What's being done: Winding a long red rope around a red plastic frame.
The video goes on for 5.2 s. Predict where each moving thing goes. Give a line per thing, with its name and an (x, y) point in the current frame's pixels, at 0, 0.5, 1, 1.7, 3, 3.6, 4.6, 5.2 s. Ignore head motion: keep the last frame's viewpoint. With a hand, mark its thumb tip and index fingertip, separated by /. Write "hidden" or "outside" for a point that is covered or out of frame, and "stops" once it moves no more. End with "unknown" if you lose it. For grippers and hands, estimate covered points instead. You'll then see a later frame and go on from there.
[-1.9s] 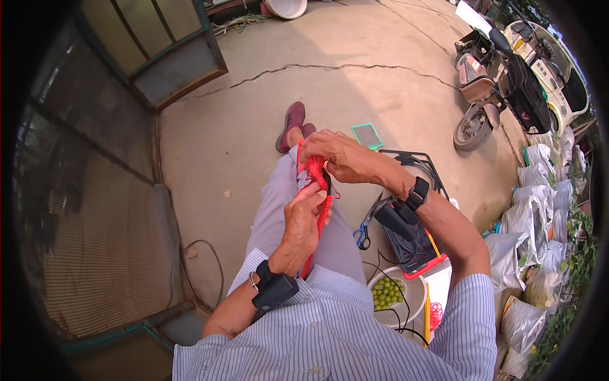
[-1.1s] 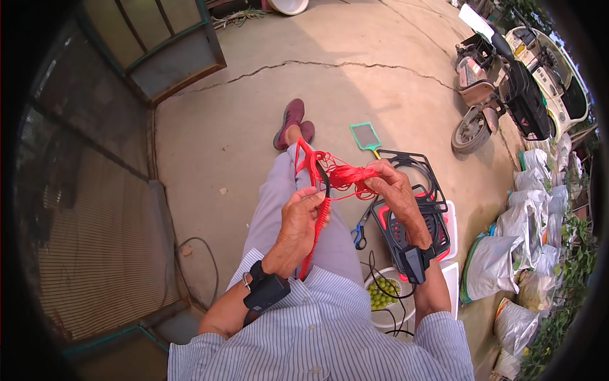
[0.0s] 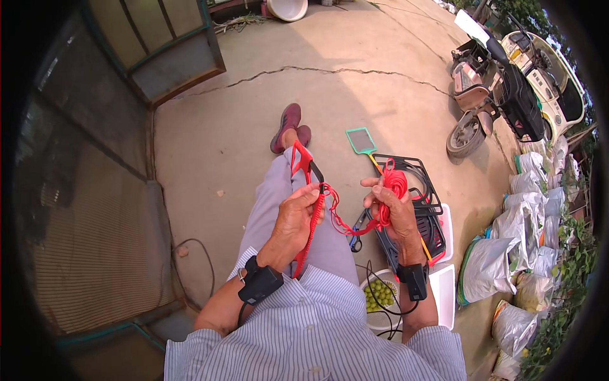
bundle of red rope: (391, 192) (372, 197) (358, 200) (371, 212) (400, 214) (350, 221) (296, 133) (310, 188)
left hand: (316, 192)/(318, 186) (320, 192)/(323, 186) (321, 191)/(326, 187) (327, 195)/(332, 190) (320, 188)/(332, 193) (314, 185)/(327, 190) (318, 189)/(329, 191) (317, 188)/(313, 185)
right hand: (379, 188)/(379, 188) (355, 203)/(360, 203) (341, 200)/(350, 195) (356, 211)/(354, 211) (392, 209)/(393, 207) (368, 204)/(345, 204) (317, 153)/(309, 129) (315, 176)/(311, 177)

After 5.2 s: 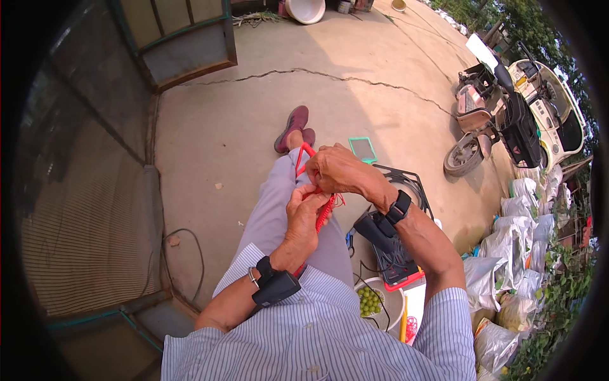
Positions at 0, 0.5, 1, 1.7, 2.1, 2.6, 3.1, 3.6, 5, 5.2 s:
bundle of red rope: (319, 190) (317, 172) (316, 173) (338, 186) (351, 192) (352, 189) (453, 192) (377, 187) (370, 190) (346, 192)
left hand: (326, 191)/(321, 188) (329, 192)/(331, 191) (328, 194)/(331, 196) (329, 194)/(331, 197) (326, 193)/(333, 194) (326, 192)/(330, 195) (323, 192)/(323, 193) (323, 191)/(323, 192) (327, 193)/(331, 192) (328, 192)/(332, 188)
right hand: (324, 179)/(321, 180) (351, 161)/(346, 152) (335, 197)/(325, 189) (358, 180)/(345, 179) (367, 187)/(344, 178) (343, 190)/(336, 176) (469, 183)/(462, 192) (361, 191)/(355, 193) (356, 194)/(356, 204) (331, 211)/(336, 214)

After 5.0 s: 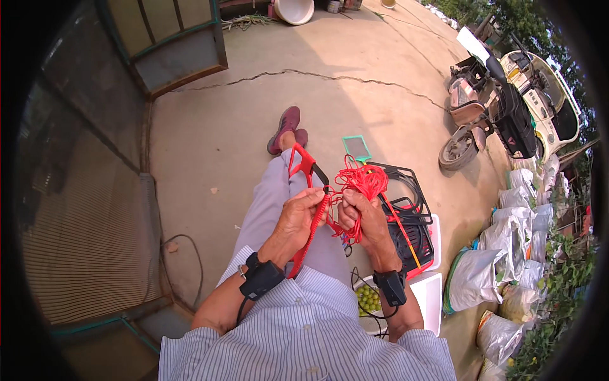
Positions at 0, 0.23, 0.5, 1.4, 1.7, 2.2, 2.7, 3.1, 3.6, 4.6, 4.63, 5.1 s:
red and black saw-like frame: (319, 211) (312, 221) (318, 210) (316, 206) (311, 210) (314, 212) (312, 209) (314, 212) (309, 214) (287, 200) stops
bundle of red rope: (362, 188) (336, 190) (375, 192) (366, 214) (391, 182) (296, 146) (338, 140) (451, 175) (472, 146) (312, 198) (315, 194) (290, 197)
left hand: (320, 192)/(324, 191) (320, 191)/(324, 187) (316, 187)/(329, 190) (322, 190)/(333, 196) (316, 187)/(326, 195) (319, 191)/(329, 196) (314, 189)/(323, 192) (319, 189)/(321, 188) (321, 196)/(327, 186) (290, 184)/(287, 188) (290, 184)/(288, 188) (274, 179)/(271, 182)
right hand: (348, 192)/(348, 202) (322, 209)/(328, 213) (363, 200)/(367, 215) (356, 225)/(361, 236) (381, 183)/(385, 196) (311, 166)/(310, 158) (355, 137)/(350, 129) (462, 173)/(457, 166) (486, 149)/(478, 139) (312, 187)/(313, 180) (311, 187)/(311, 179) (283, 198)/(286, 186)

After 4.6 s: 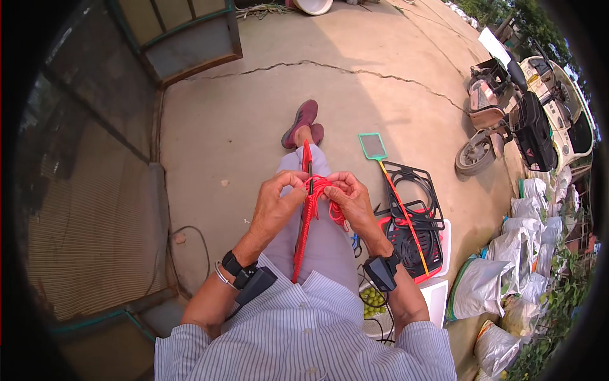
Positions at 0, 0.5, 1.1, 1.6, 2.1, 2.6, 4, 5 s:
red and black saw-like frame: (307, 211) (307, 211) (307, 211) (307, 211) (307, 211) (307, 211) (322, 217) (322, 210)
bundle of red rope: (329, 198) (303, 201) (309, 202) (285, 187) (361, 108) (498, 198) (355, 195) (376, 207)
left hand: (303, 189)/(301, 192) (286, 182)/(283, 184) (292, 186)/(285, 188) (277, 176)/(276, 179) (274, 181)/(280, 183) (319, 196)/(328, 197) (331, 203)/(330, 193) (335, 197)/(345, 199)
right hand: (325, 191)/(326, 182) (295, 201)/(299, 189) (308, 184)/(312, 177) (294, 180)/(289, 166) (379, 109)/(361, 106) (512, 189)/(502, 183) (350, 196)/(347, 198) (382, 206)/(384, 221)

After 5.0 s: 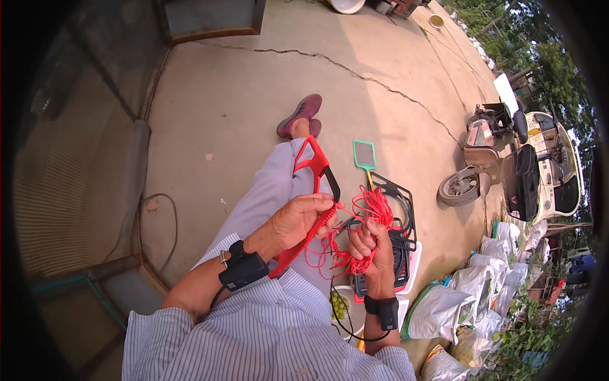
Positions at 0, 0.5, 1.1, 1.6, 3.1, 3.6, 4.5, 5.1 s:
red and black saw-like frame: (322, 215) (322, 217) (312, 215) (307, 213) (311, 209) (312, 212) (300, 215) (300, 215)
bundle of red rope: (367, 221) (371, 223) (374, 213) (347, 199) (347, 194) (354, 210) (372, 187) (352, 177)
left hand: (332, 203)/(341, 206) (333, 199)/(337, 209) (317, 192)/(327, 198) (312, 191)/(314, 187) (315, 192)/(318, 192) (316, 194)/(319, 193) (327, 175)/(333, 185) (327, 191)/(326, 163)
right hand: (374, 221)/(372, 236) (374, 219)/(372, 235) (369, 211)/(367, 225) (330, 204)/(332, 204) (325, 199)/(327, 200) (348, 234)/(351, 228) (372, 179)/(359, 186) (336, 179)/(336, 167)

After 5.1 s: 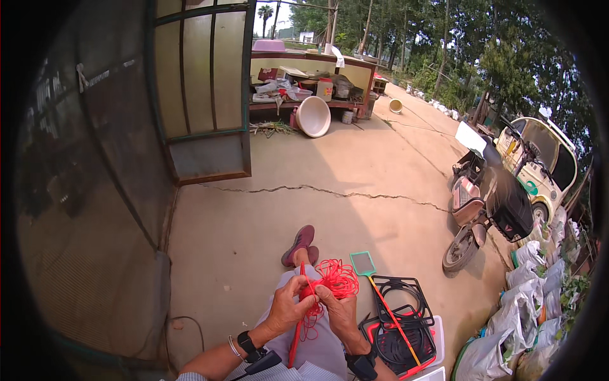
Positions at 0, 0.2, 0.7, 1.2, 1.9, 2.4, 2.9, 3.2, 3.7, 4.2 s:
bundle of red rope: (332, 284) (324, 284) (214, 231) (233, 268) (294, 294) (310, 301) (435, 277) (433, 258) (355, 284) (331, 309)
left hand: (316, 297)/(312, 279) (301, 290)/(306, 277) (195, 223)/(202, 205) (229, 264)/(229, 255) (298, 298)/(297, 290) (297, 306)/(306, 297) (300, 305)/(303, 295) (309, 301)/(312, 292) (255, 287)/(258, 284) (285, 306)/(286, 300)
right hand: (319, 288)/(319, 280) (314, 296)/(312, 287) (335, 296)/(330, 299) (334, 296)/(330, 297) (309, 294)/(307, 294) (326, 294)/(319, 293) (454, 265)/(443, 260) (456, 235)/(446, 235) (390, 256)/(349, 254) (328, 303)/(325, 306)

